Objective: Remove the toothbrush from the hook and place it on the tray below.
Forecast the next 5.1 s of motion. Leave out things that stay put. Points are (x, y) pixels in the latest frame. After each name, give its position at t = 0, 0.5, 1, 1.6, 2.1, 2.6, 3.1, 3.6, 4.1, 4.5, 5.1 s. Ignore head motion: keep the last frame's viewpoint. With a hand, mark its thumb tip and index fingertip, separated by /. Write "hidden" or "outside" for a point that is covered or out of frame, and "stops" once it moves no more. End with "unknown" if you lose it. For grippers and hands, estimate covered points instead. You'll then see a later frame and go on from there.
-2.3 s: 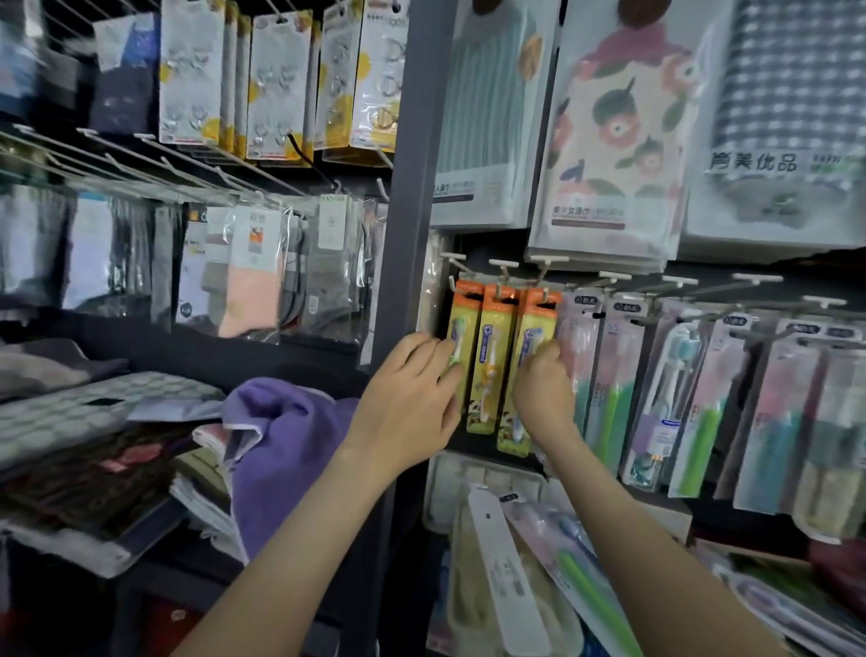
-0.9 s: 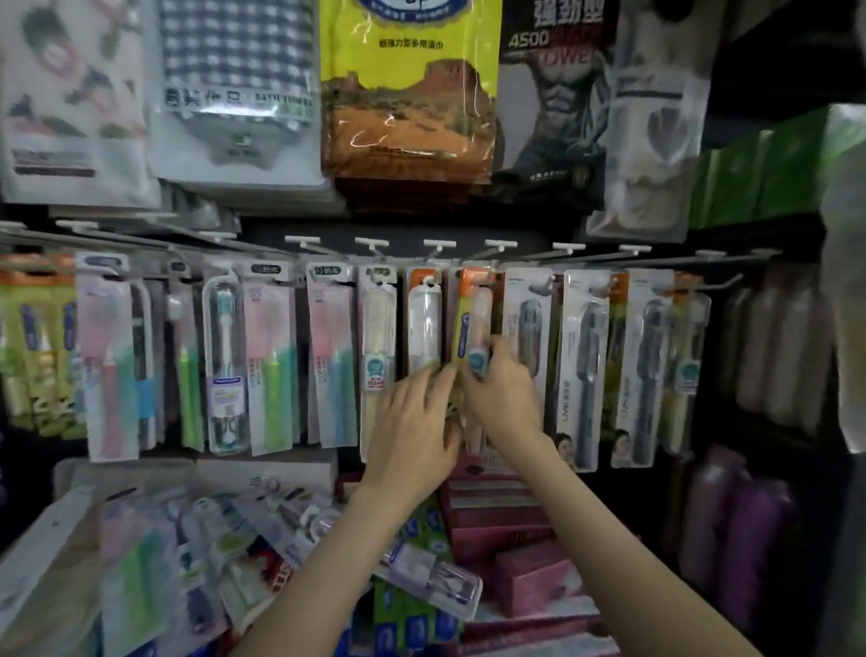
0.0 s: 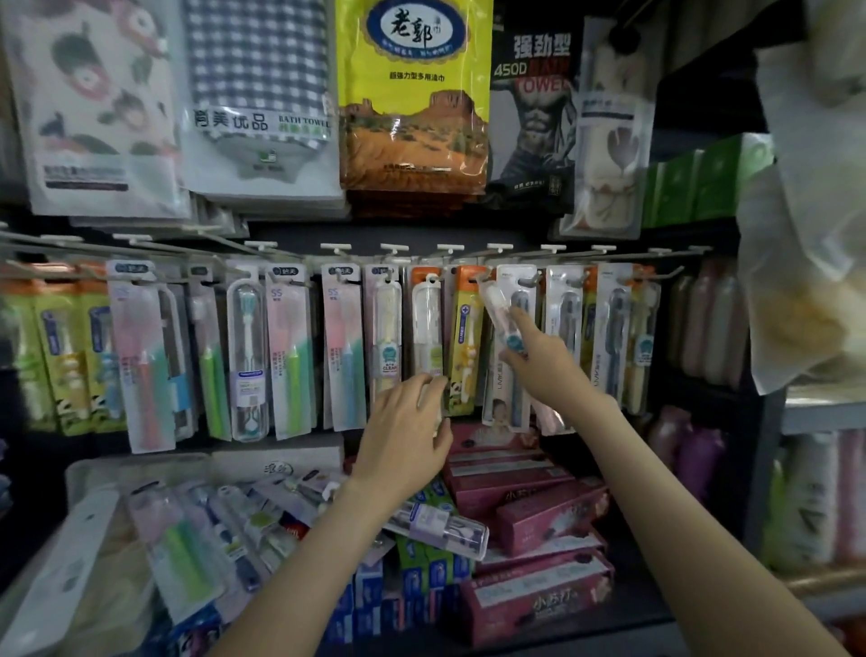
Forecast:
pale pink toothbrush in clear case with teal label: (514, 341) (521, 329) (534, 314) (484, 433) (432, 485) (444, 495) stops
yellow pack with orange child's toothbrush: (465, 340) (465, 340) (465, 340) (465, 340) (465, 340) (470, 326) (465, 329) (421, 364) (397, 373) (349, 367) (343, 395)
yellow pack with green child's toothbrush: hidden hidden hidden hidden hidden hidden hidden (467, 322) (464, 324) (463, 321) (451, 332)
left hand: (443, 422)/(443, 380) (434, 420)/(433, 373) (457, 380)/(459, 334) (420, 459)/(415, 421) (399, 510)/(382, 474) (411, 418)/(405, 380) (412, 390)/(403, 352) (432, 372)/(422, 347) (385, 365)/(387, 360) (338, 358)/(339, 349) (335, 386)/(337, 375)
right hand: (503, 344)/(507, 301) (517, 335)/(511, 293) (537, 323)/(526, 286) (491, 436)/(468, 408) (453, 486)/(427, 468) (460, 362)/(481, 329) (462, 356)/(482, 318) (426, 398)/(439, 342) (455, 353)/(478, 324) (451, 352)/(479, 326) (436, 364)/(467, 328)

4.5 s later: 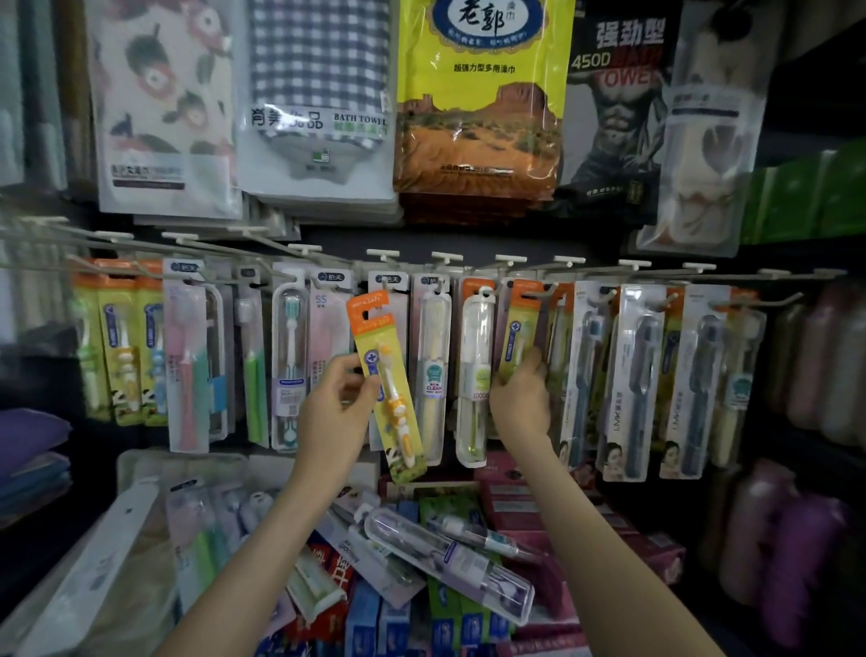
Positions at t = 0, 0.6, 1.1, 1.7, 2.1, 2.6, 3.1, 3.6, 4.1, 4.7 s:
yellow pack with orange child's toothbrush: (388, 387) (378, 419) outside outside outside outside outside outside (14, 331) outside
yellow pack with green child's toothbrush: (518, 341) (506, 355) (185, 367) (126, 331) (156, 352) (159, 338) stops
left hand: (378, 375)/(380, 366) (373, 406)/(375, 394) (32, 431)/(12, 414) outside outside outside outside outside outside (139, 412)/(144, 365)
right hand: (502, 374)/(536, 347) (486, 389)/(524, 351) (194, 416)/(217, 346) (126, 360)/(159, 308) (121, 364)/(179, 335) outside outside/(21, 333) (69, 370)/(56, 303) (47, 357)/(100, 304) (261, 408)/(277, 353)

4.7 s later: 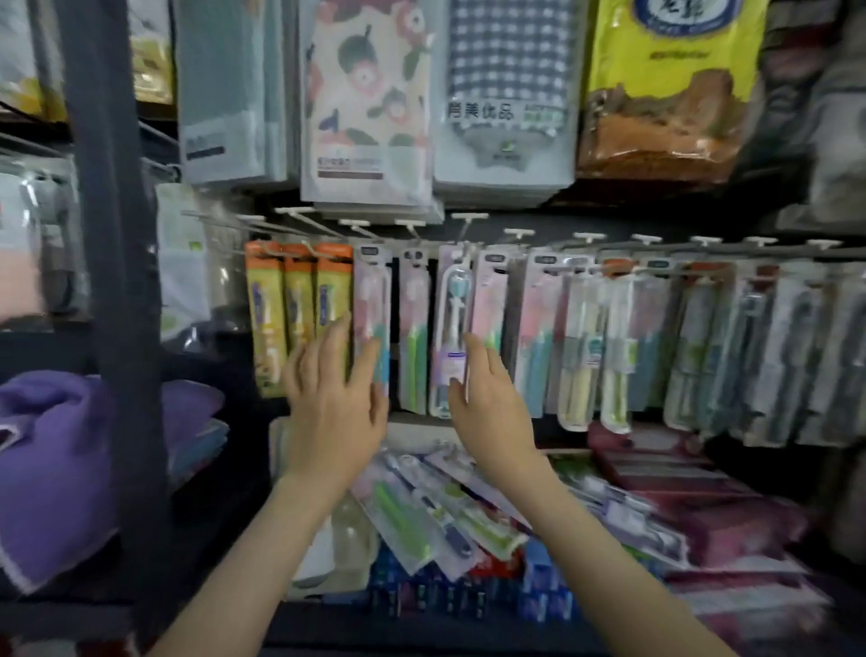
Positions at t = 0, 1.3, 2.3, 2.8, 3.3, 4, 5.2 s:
gray toothbrush in white pack: (839, 359) (839, 359) (831, 350) (796, 370) (658, 481) (694, 507) (694, 507)
left hand: (372, 377)/(368, 337) (782, 418)/(807, 354) (766, 415)/(785, 348) (755, 449)/(737, 388) (643, 512)/(615, 458) (766, 461)/(772, 409) (807, 415)/(790, 364)
right hand: (457, 375)/(465, 327) (855, 365)/outside (813, 359)/outside (818, 412)/(865, 365) (694, 513)/(673, 461) (840, 420)/(845, 401) outside

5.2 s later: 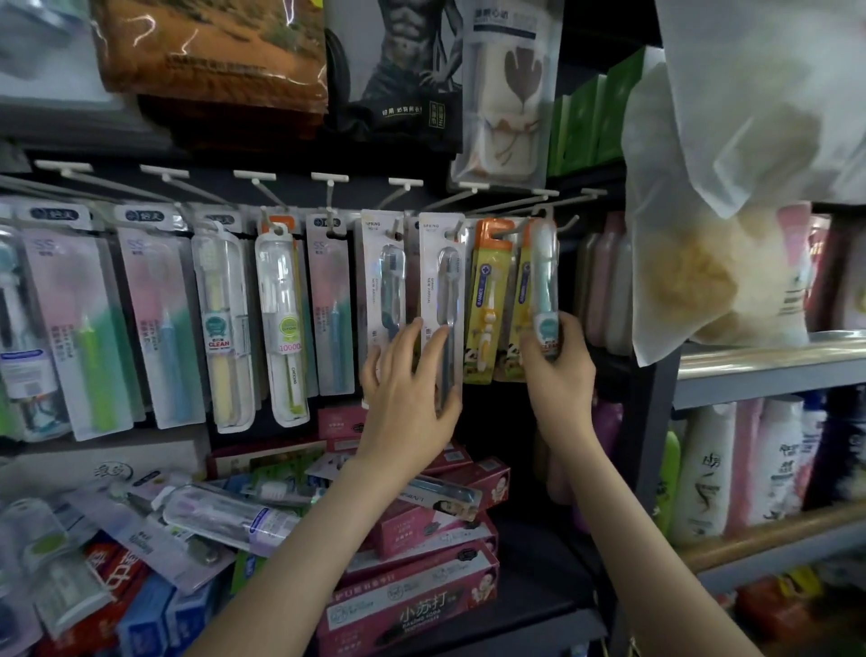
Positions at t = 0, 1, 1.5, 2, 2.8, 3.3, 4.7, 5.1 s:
teal toothbrush in clear case: (545, 312) (232, 508) (35, 544) (91, 527) hidden hidden hidden hidden
yellow pack with orange child's toothbrush: (487, 301) (487, 301) (487, 301) (487, 301) (489, 291) (498, 315) (420, 335) (397, 344)
yellow pack with orange child's toothbrush: hidden hidden hidden hidden hidden (484, 277) (483, 299) (506, 314)
left hand: (453, 382)/(441, 328) (151, 578)/(129, 526) (14, 605)/outside (261, 468)/(250, 414) (439, 365)/(446, 303) (459, 352)/(453, 311) (431, 326)/(427, 326) (410, 347)/(413, 340)
right hand: (530, 330)/(534, 316) (249, 514)/(239, 478) (89, 541)/(102, 512) (353, 391)/(350, 374) (472, 327)/(503, 297) (476, 354)/(513, 313) (487, 334)/(504, 296) (475, 359)/(524, 321)

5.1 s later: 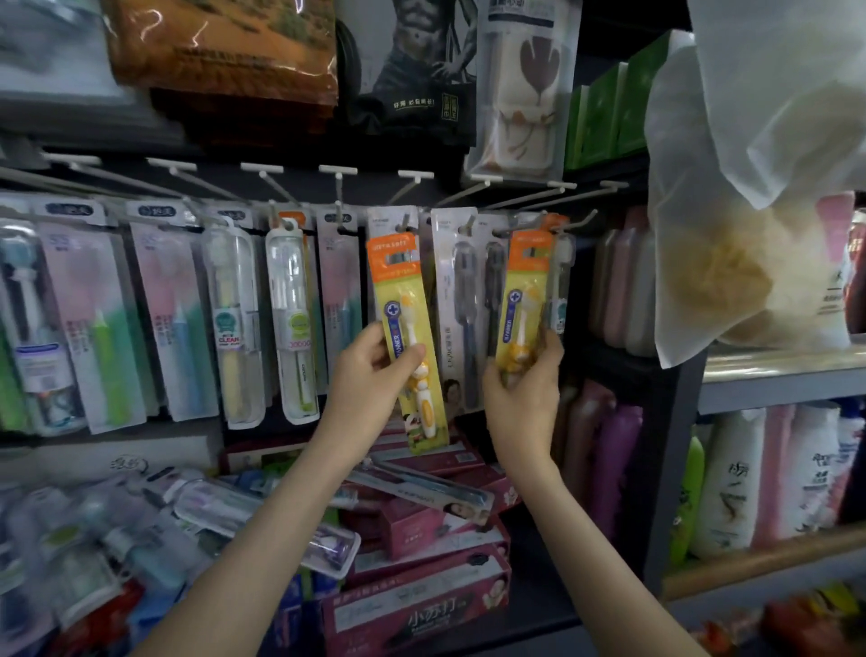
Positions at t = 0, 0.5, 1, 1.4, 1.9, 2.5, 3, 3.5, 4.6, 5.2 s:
yellow pack with orange child's toothbrush: (409, 341) outside outside outside outside outside outside outside stops
yellow pack with orange child's toothbrush: (522, 312) (124, 320) outside outside outside stops
left hand: (422, 344)/(425, 338) outside outside outside outside outside outside outside outside outside
right hand: (490, 358)/(540, 319) (121, 396)/(154, 323) outside outside outside outside outside outside outside outside

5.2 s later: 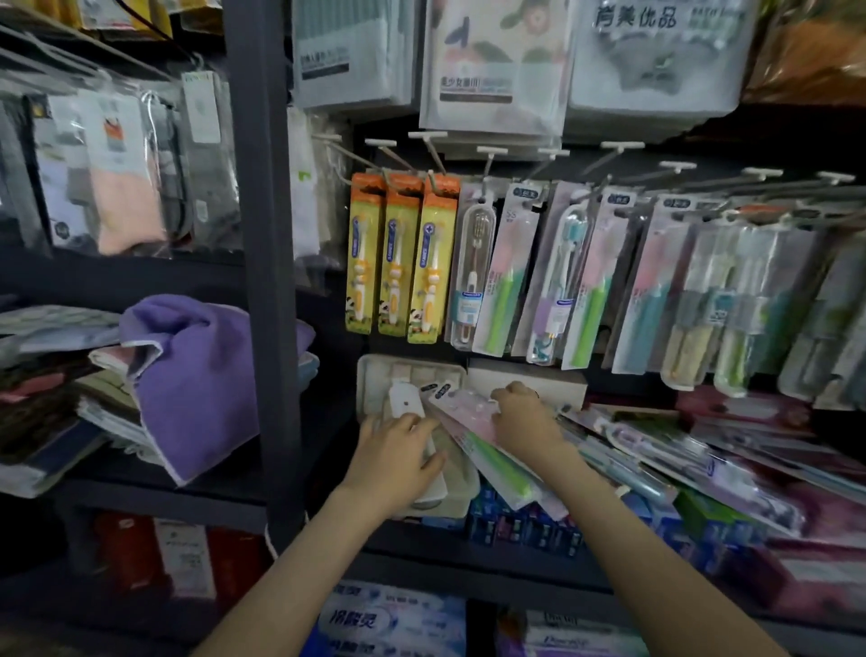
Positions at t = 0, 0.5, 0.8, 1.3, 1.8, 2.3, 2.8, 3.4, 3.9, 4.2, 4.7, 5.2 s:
toothbrush in clear case with blue label: (471, 274) (473, 272) (479, 275) (494, 284) (555, 403) (559, 395) (559, 395) (559, 395) (559, 395) (559, 395) hidden hidden
toothbrush in lilac pack: hidden hidden hidden (477, 259) (477, 259) (477, 259) (476, 253) (485, 251) (495, 253) (530, 275) (516, 411) (539, 418)
left hand: (446, 445)/(438, 420) (432, 327)/(450, 271) (431, 320)/(446, 267) (425, 341)/(429, 283) (456, 426)/(460, 382) (444, 361)/(463, 308) (411, 308)/(430, 236) (416, 298)/(440, 226) (444, 298)/(460, 222) (439, 313)/(451, 230) (467, 403)/(478, 344) (553, 428)/(545, 380)
right hand: (502, 414)/(497, 397) (458, 289)/(500, 250) (465, 282)/(487, 268) (469, 282)/(495, 271) (521, 400)/(522, 371) (507, 346)/(500, 318) (444, 298)/(483, 233) (471, 284)/(499, 220) (486, 287)/(501, 227) (512, 294)/(501, 232) (510, 426)/(487, 390) (564, 417)/(551, 385)

